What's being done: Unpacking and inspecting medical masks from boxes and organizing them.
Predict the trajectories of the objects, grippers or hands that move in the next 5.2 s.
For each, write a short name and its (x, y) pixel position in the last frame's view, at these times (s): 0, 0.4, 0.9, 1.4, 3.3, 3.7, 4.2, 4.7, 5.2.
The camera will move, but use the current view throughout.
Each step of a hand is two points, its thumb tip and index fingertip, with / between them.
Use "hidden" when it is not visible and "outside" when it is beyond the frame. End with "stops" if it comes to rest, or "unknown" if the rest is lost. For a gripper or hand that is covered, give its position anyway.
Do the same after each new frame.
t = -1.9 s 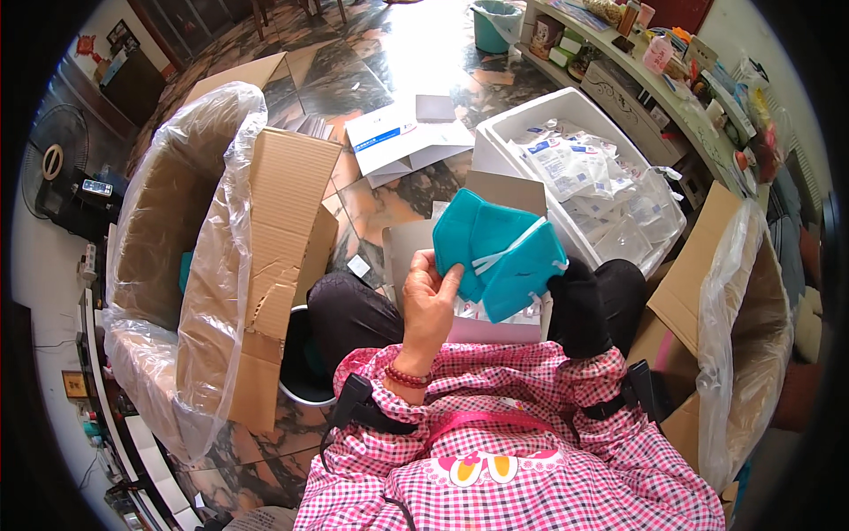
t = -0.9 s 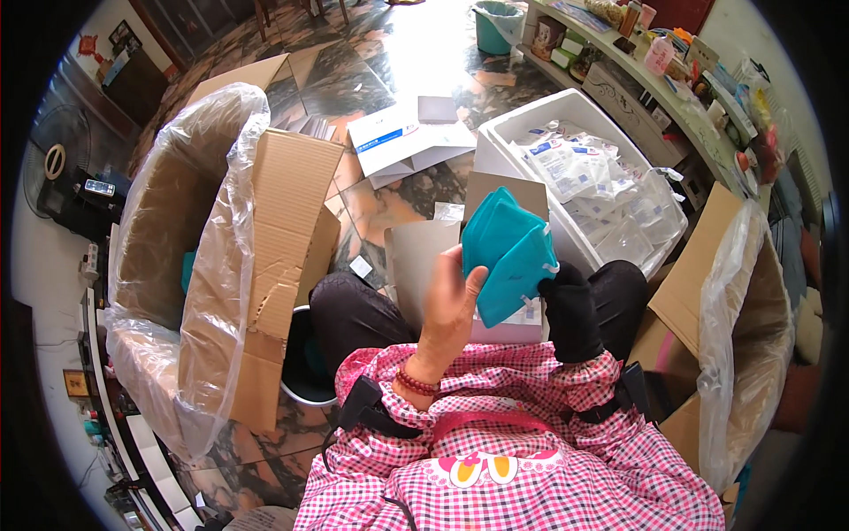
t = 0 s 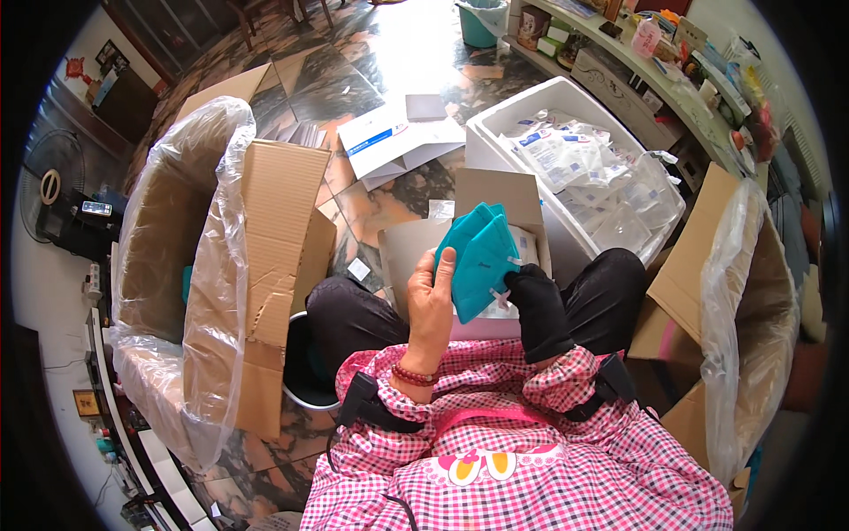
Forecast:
stack of teal face masks with white straps: (478, 259) (460, 253) (475, 315) (484, 328) (601, 241) (606, 253) (541, 344) (493, 404) (502, 403)
left hand: (451, 254)/(458, 249) (456, 272)/(435, 256) (493, 281)/(480, 260) (489, 287)/(494, 277) (411, 314)/(402, 314) (377, 307)/(377, 330) (454, 319)/(436, 316) (472, 356)/(458, 349) (490, 402)/(505, 400)
right hand: (512, 277)/(505, 276) (513, 279)/(513, 263) (480, 323)/(469, 278) (488, 324)/(471, 300) (595, 236)/(581, 230) (604, 239)/(592, 234) (548, 354)/(530, 318) (478, 395)/(462, 378) (515, 395)/(498, 365)

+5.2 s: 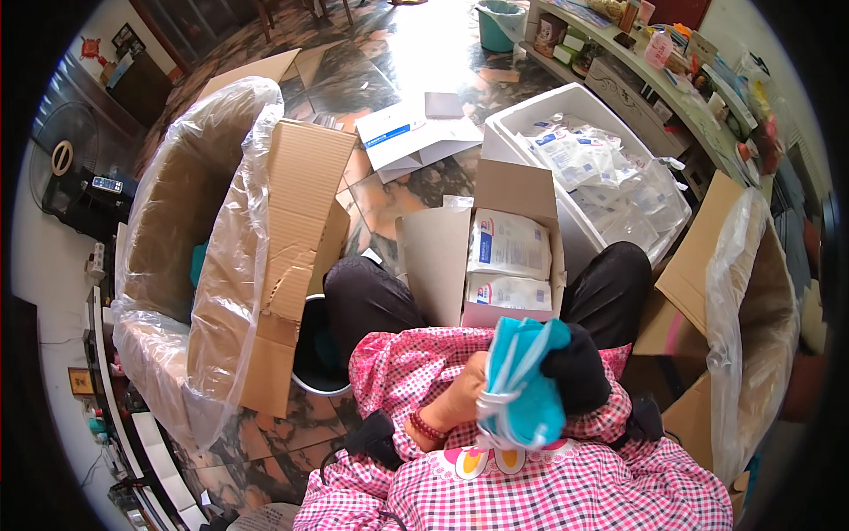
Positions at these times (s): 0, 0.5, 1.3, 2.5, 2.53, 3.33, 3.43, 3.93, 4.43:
stack of teal face masks with white straps: (523, 381) (548, 420) (517, 356) (597, 259) (599, 258) (544, 353) (541, 353) (659, 263) (600, 306)
left hand: (510, 381)/(523, 380) (504, 444)/(494, 440) (503, 399)/(506, 366) (327, 346)/(325, 341) (329, 348)/(321, 344) (548, 370)/(545, 303) (539, 358)/(543, 311) (515, 334)/(511, 343) (557, 323)/(552, 296)
right hand: (537, 371)/(520, 342) (531, 409)/(511, 384) (511, 348)/(489, 345) (539, 292)/(530, 266) (537, 298)/(528, 270) (547, 360)/(543, 305) (546, 360)/(542, 304) (613, 271)/(584, 252) (597, 278)/(559, 271)

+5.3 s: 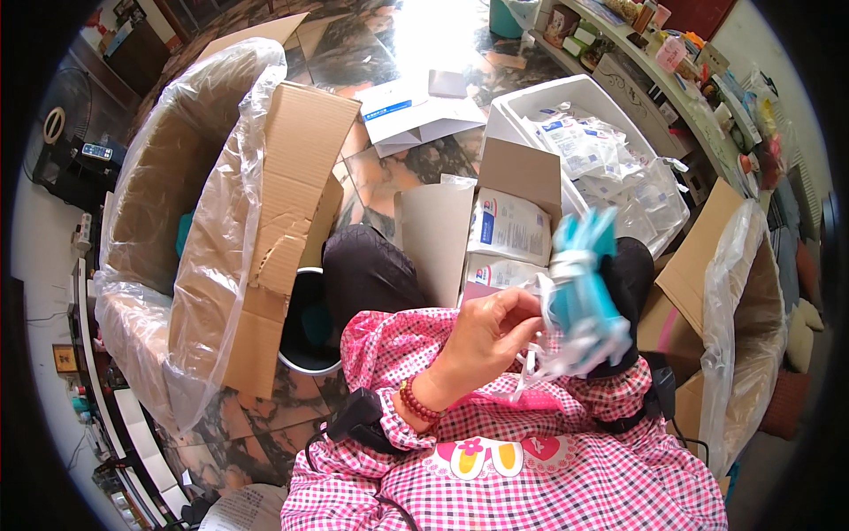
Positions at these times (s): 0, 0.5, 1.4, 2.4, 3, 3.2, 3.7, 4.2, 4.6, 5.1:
stack of teal face masks with white straps: (584, 289) (615, 243) (517, 261) (643, 228) (503, 373) (510, 386) (534, 359) (514, 378) (504, 362) (552, 322)
left hand: (535, 325)/(540, 313) (387, 324)/(389, 320) (482, 314)/(466, 256) (422, 339)/(427, 356) (473, 346)/(485, 327) (468, 354)/(480, 339) (499, 383)/(521, 373) (484, 399)/(500, 392) (504, 395)/(505, 366) (509, 374)/(506, 383)
right hand: (577, 282)/(557, 274) (600, 234)/(585, 233) (532, 237)/(529, 223) (672, 206)/(648, 189) (489, 365)/(474, 334) (498, 377)/(489, 357) (547, 338)/(520, 313) (533, 349)/(504, 338) (526, 345)/(509, 320) (562, 307)/(545, 280)

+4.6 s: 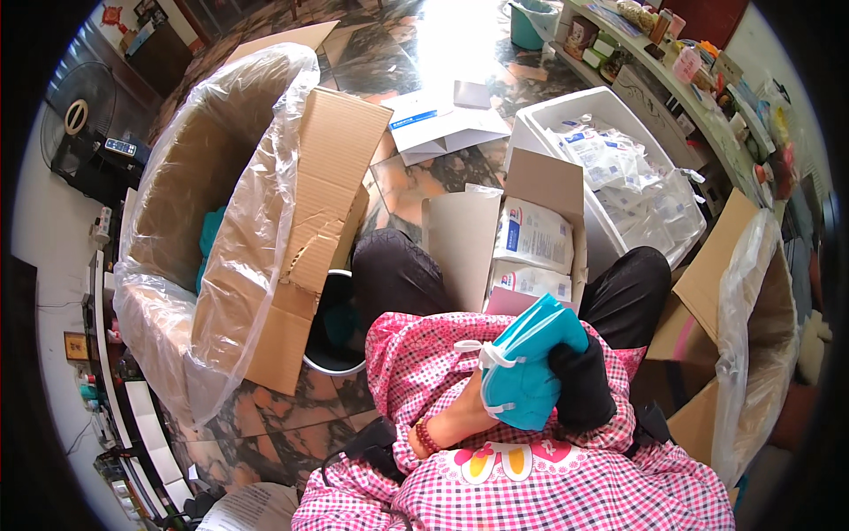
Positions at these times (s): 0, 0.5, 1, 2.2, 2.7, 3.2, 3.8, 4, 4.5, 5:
stack of teal face masks with white straps: (529, 362) (577, 324) (698, 270) (597, 278) (594, 275) (644, 239) (620, 244) (612, 247) (586, 272) (631, 232)
left hand: (527, 395)/(530, 366) (534, 374)/(529, 383) (387, 361)/(394, 379) (559, 305)/(556, 290) (552, 303)/(552, 296) (388, 339)/(392, 335) (342, 321)/(338, 323) (435, 314)/(429, 313) (558, 293)/(550, 288) (428, 362)/(429, 368)
right hand: (551, 346)/(536, 322) (587, 309)/(571, 284) (636, 256)/(638, 234) (592, 291)/(569, 265) (575, 290)/(566, 265) (608, 260)/(622, 243) (555, 264)/(561, 223) (542, 274)/(549, 231) (552, 275)/(547, 240) (638, 247)/(612, 226)

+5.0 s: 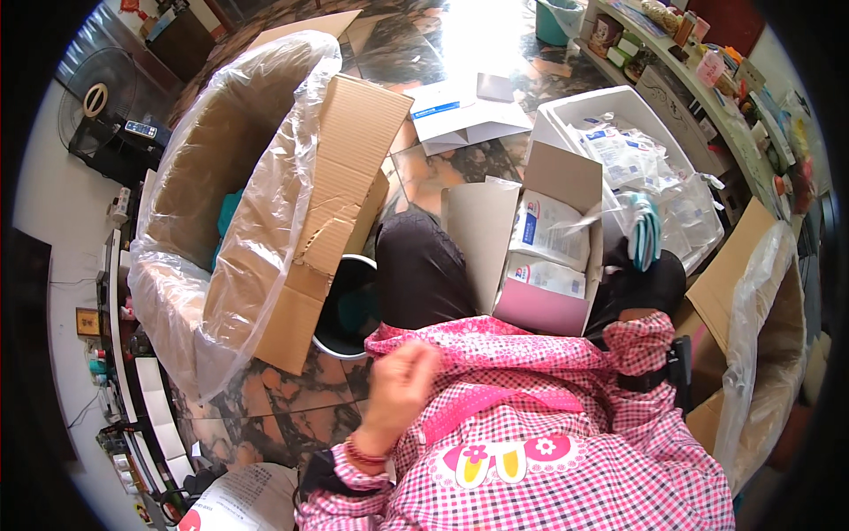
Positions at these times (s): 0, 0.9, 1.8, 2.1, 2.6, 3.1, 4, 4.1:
stack of teal face masks with white straps: (642, 231) (543, 261) (528, 300) (547, 326) (540, 359) (543, 379) (562, 348) (564, 348)
left hand: (432, 352)/(433, 358) (536, 282)/(534, 279) (520, 308)/(510, 276) (528, 306)/(544, 280) (524, 319)/(519, 312) (516, 376)/(514, 376) (542, 313)/(559, 296) (542, 311)/(558, 296)
right hand: (649, 247)/(624, 223) (538, 282)/(547, 266) (535, 303)/(541, 265) (544, 312)/(546, 286) (537, 319)/(529, 314) (529, 330)/(521, 313) (556, 287)/(545, 284) (554, 288)/(544, 287)

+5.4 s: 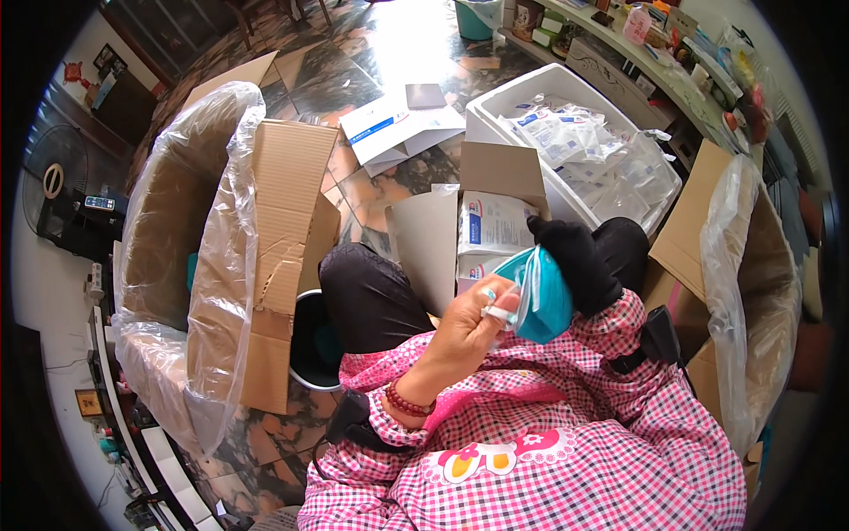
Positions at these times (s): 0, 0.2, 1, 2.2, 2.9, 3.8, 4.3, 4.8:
stack of teal face masks with white straps: (539, 295) (534, 294) (522, 301) (530, 274) (492, 288) (484, 303) (481, 299) (425, 251)
left hand: (514, 300)/(515, 307) (501, 289)/(512, 296) (484, 265)/(498, 279) (535, 244)/(512, 243) (479, 256)/(468, 242) (474, 255)/(465, 252) (487, 238)/(474, 261) (404, 190)/(411, 211)
right hand: (535, 244)/(519, 223) (534, 244)/(519, 222) (522, 238)/(504, 234) (537, 225)/(527, 204) (510, 258)/(505, 248) (498, 270)/(483, 246) (504, 289)/(502, 282) (516, 314)/(507, 309)

